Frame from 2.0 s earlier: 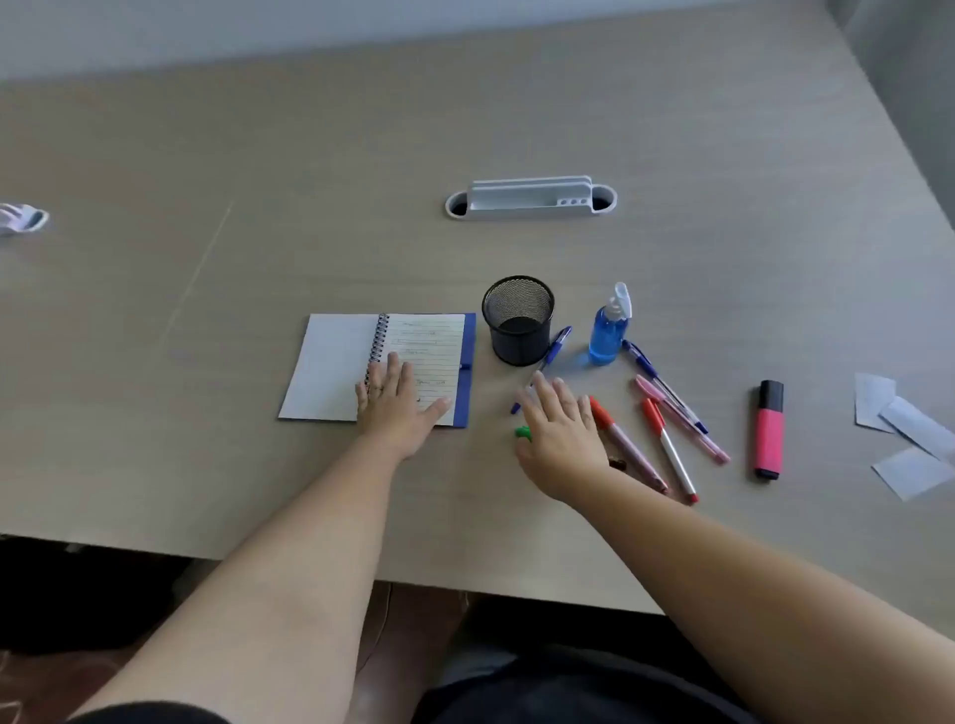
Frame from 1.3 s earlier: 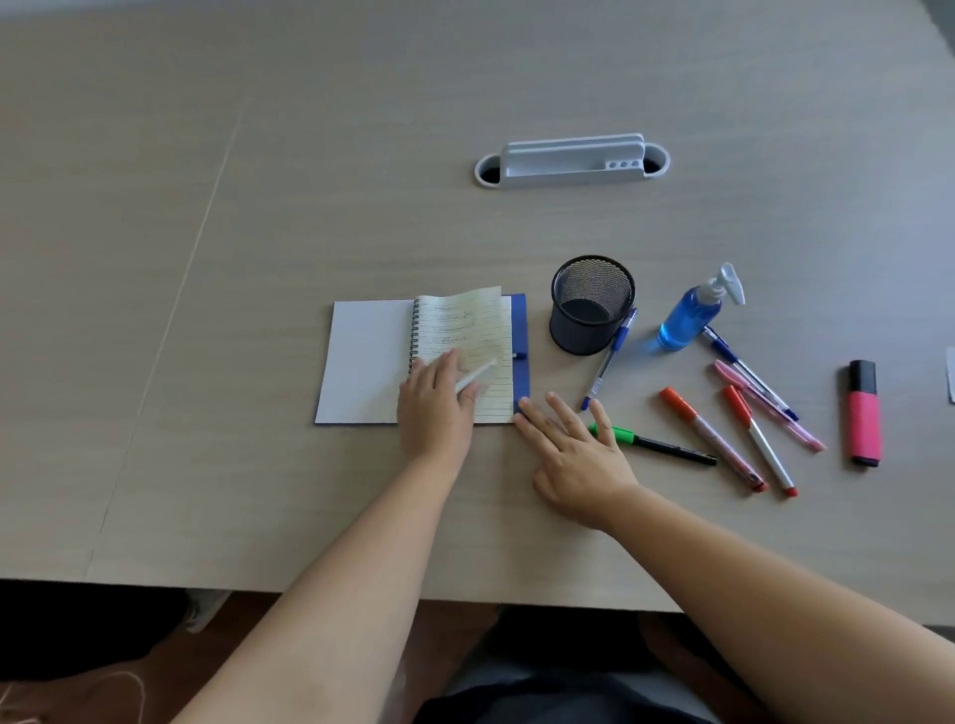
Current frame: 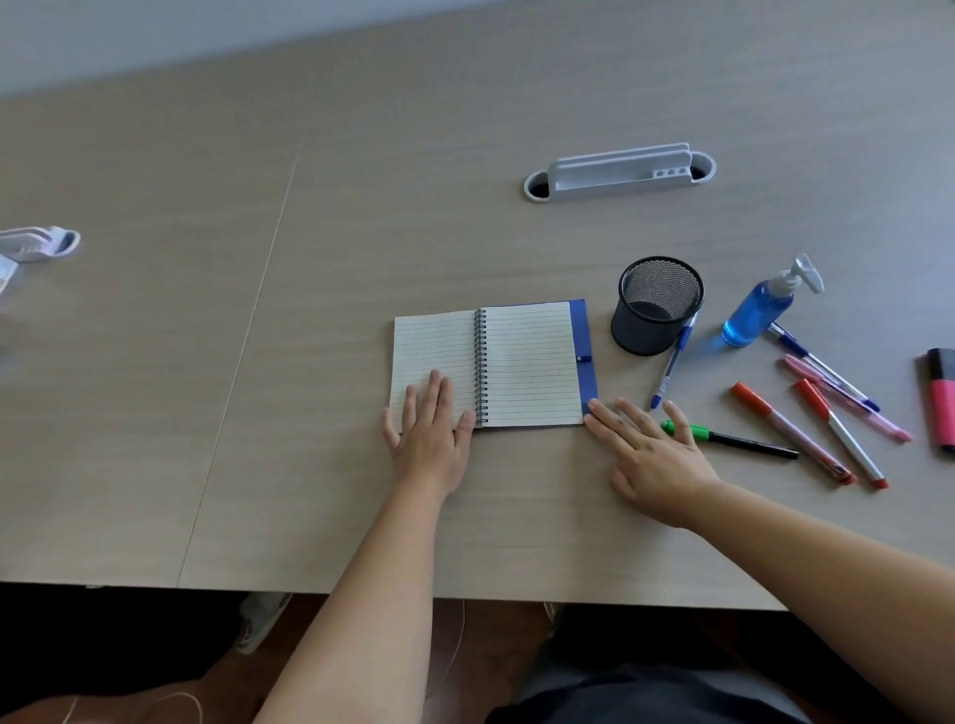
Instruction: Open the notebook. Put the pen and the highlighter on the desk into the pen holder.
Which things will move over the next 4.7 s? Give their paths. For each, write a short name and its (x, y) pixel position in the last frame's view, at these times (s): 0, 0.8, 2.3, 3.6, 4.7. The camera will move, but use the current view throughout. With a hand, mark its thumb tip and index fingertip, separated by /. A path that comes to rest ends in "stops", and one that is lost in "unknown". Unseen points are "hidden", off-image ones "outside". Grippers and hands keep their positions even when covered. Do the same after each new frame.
blue ballpoint pen: (675, 360) (675, 360) (639, 281) (660, 260) (660, 260)
green-capped pen: (728, 440) (707, 433) (693, 267) stops
orange-capped marker: (792, 433) (792, 433) (792, 433) (674, 281) (662, 278)
red-capped white pen: (842, 433) (842, 433) hidden (740, 256) (664, 291)
pink pen: (848, 399) (848, 399) (848, 399) hidden (824, 378)
blue ballpoint pen: (824, 367) (824, 367) (824, 367) hidden (805, 356)
left hand: (464, 411)/(444, 378) (625, 416)/(625, 382) (657, 287)/(625, 270) (667, 271)/(652, 271) (821, 415)/(822, 385)
right hand: (608, 459)/(588, 407) (701, 436)/(685, 400) (766, 351)/(762, 330) (756, 258)/(757, 247) (867, 372)/(841, 368)

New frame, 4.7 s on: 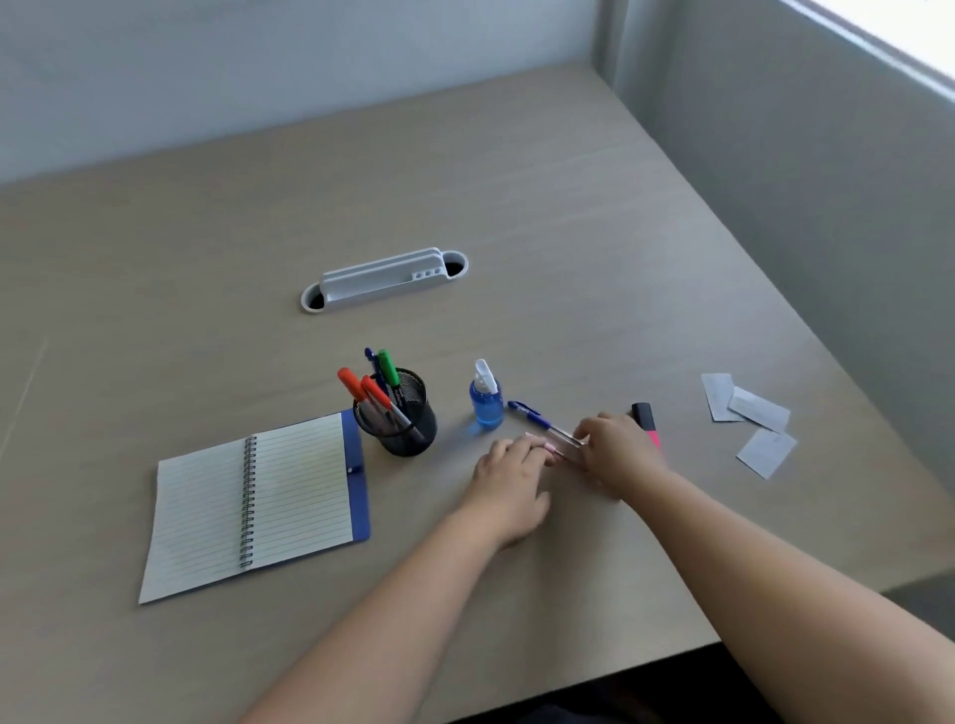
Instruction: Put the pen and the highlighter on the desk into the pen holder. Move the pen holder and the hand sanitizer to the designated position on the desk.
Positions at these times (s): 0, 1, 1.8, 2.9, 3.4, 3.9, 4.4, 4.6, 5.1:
black mesh pen holder: (398, 417) (398, 417) (404, 424) (394, 465) (389, 443) (338, 334) (336, 312) stops
pink pen: (552, 449) (357, 404) (297, 290) stops
blue ballpoint pen: (549, 425) (407, 372) (340, 257) stops
pink highlighter: (648, 427) (648, 427) (641, 433) (405, 433) (348, 301) stops
left hand: (547, 488)/(551, 456) (337, 399)/(339, 383) (415, 420)/(375, 397) (352, 472)/(341, 428) (376, 462)/(365, 431) (326, 347)/(319, 321) (321, 321)/(314, 296) (321, 321)/(313, 294) (369, 422)/(360, 382)
right hand: (585, 436)/(574, 433) (407, 421)/(409, 418) (636, 446)/(633, 427) (390, 438)/(395, 393) (414, 452)/(415, 420) (353, 342)/(355, 315) (347, 312)/(348, 288) (349, 312)/(351, 288) (409, 437)/(406, 405)

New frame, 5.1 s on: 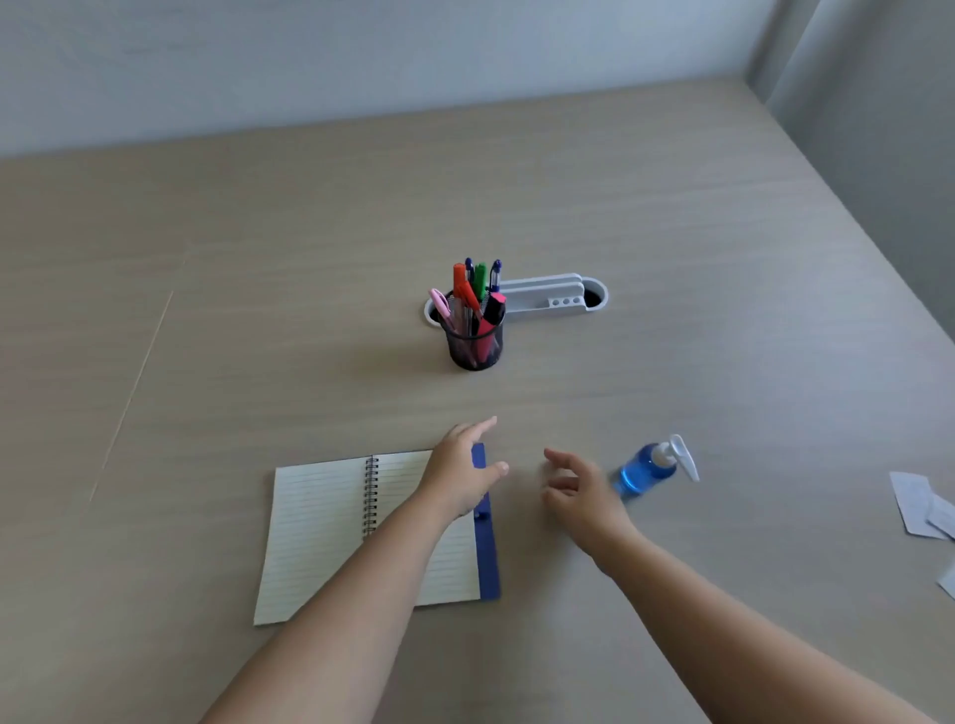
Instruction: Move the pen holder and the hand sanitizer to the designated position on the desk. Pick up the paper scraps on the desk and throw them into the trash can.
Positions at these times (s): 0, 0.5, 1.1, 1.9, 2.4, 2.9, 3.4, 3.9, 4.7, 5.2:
blue hand sanitizer bottle: (648, 469) (648, 469) (602, 345) (551, 303) stops
white paper scrap: (913, 503) (913, 503) (913, 503) (913, 503) (913, 503) (913, 503) (913, 503) (913, 503) outside outside
white paper scrap: (943, 517) (943, 517) (943, 517) (943, 517) (943, 517) (943, 517) (943, 517) (946, 521) outside outside
left hand: (504, 466)/(493, 417) (560, 454)/(536, 408) (559, 448)/(535, 405) (562, 448)/(535, 404) (562, 450)/(535, 407) (588, 496)/(568, 444) (802, 547)/(792, 500) (937, 535)/(889, 478) outside outside
right hand: (552, 493)/(546, 454) (633, 495)/(667, 444) (584, 355)/(597, 332) (538, 314)/(557, 294) (568, 377)/(585, 333) (707, 571)/(674, 531) (929, 611)/(905, 585) outside outside outside

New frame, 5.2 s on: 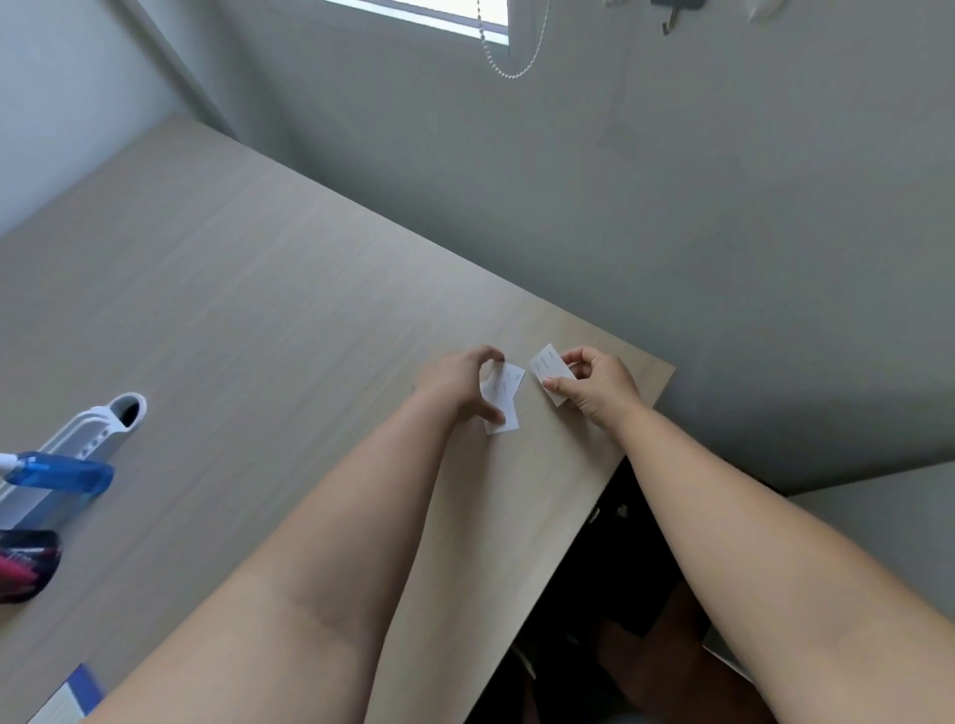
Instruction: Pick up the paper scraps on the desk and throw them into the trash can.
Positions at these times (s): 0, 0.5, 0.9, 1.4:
white paper scrap: (494, 384) (501, 390) (491, 418) (666, 551)
white paper scrap: (552, 372) (555, 374) (568, 397) (732, 556)
white paper scrap: (504, 409) (503, 414) (507, 440) (679, 577)
left hand: (501, 418)/(499, 360) (498, 419)/(490, 385) (513, 441)/(504, 409) (655, 556)/(682, 532)
right hand: (545, 385)/(555, 369) (546, 386)/(559, 373) (559, 403)/(566, 398) (732, 582)/(720, 555)

